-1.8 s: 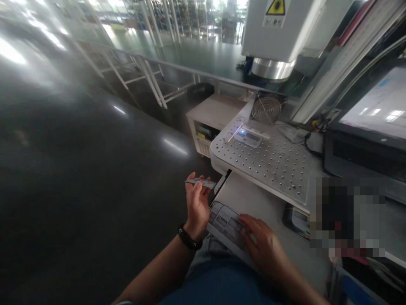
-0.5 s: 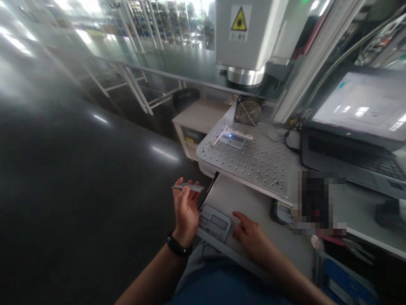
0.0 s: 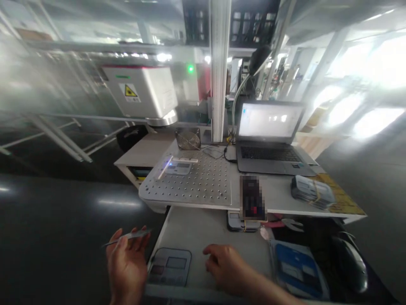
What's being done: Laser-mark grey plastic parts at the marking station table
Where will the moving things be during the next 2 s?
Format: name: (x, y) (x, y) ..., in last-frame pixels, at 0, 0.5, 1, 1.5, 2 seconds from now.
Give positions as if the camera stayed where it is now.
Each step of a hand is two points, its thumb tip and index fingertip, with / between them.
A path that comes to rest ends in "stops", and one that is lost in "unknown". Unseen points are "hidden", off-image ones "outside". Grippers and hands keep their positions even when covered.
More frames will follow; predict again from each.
left hand: (128, 234)/(124, 231) (134, 229)/(131, 227) stops

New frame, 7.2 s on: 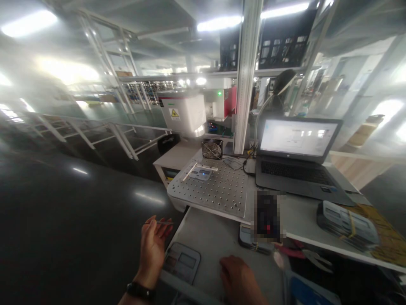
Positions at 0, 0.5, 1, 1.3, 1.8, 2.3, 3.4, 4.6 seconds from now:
stack of grey plastic plates: (159, 223) (157, 224) (165, 233) (165, 235) (166, 235) (169, 230) stops
grey plastic plate with cutouts: hidden hidden hidden hidden (169, 234) (187, 226) (209, 244) (208, 245)
left hand: (155, 220)/(156, 218) (149, 224)/(155, 215) (146, 233)/(172, 213) (146, 233)/(174, 214) (149, 228)/(176, 213) (156, 226)/(172, 212) stops
right hand: (228, 272)/(218, 268) (227, 270)/(219, 266) (192, 249)/(187, 238) (181, 248)/(176, 238) (179, 246)/(178, 245) (202, 237)/(197, 228) (223, 253)/(219, 244) (222, 254)/(217, 246)

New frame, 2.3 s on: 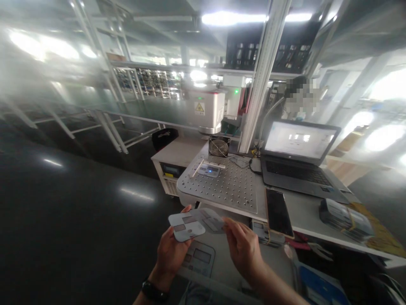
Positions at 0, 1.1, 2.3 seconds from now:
grey plastic plate with cutouts: (210, 220) (224, 238) (224, 239)
right hand: (226, 230)/(221, 222) (239, 246)/(234, 238) (239, 247)/(233, 240)

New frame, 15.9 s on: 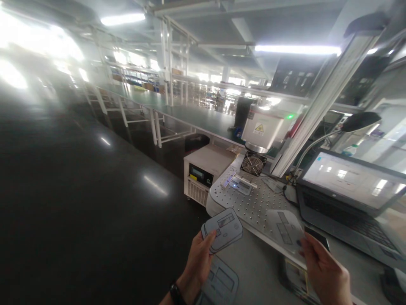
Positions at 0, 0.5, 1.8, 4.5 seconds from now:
stack of grey plastic plates: (222, 230) (221, 229) (197, 233) (204, 230)
grey plastic plate with cutouts: (286, 231) (280, 224) hidden (249, 189)
grey plastic plate with cutouts: (241, 186) (241, 186) (248, 195) hidden
left hand: (217, 229)/(219, 222) (212, 226)/(210, 220) (188, 235)/(184, 231) (194, 237)/(190, 229)
right hand: (302, 244)/(303, 236) (296, 227)/(292, 220) (260, 205)/(253, 198) outside

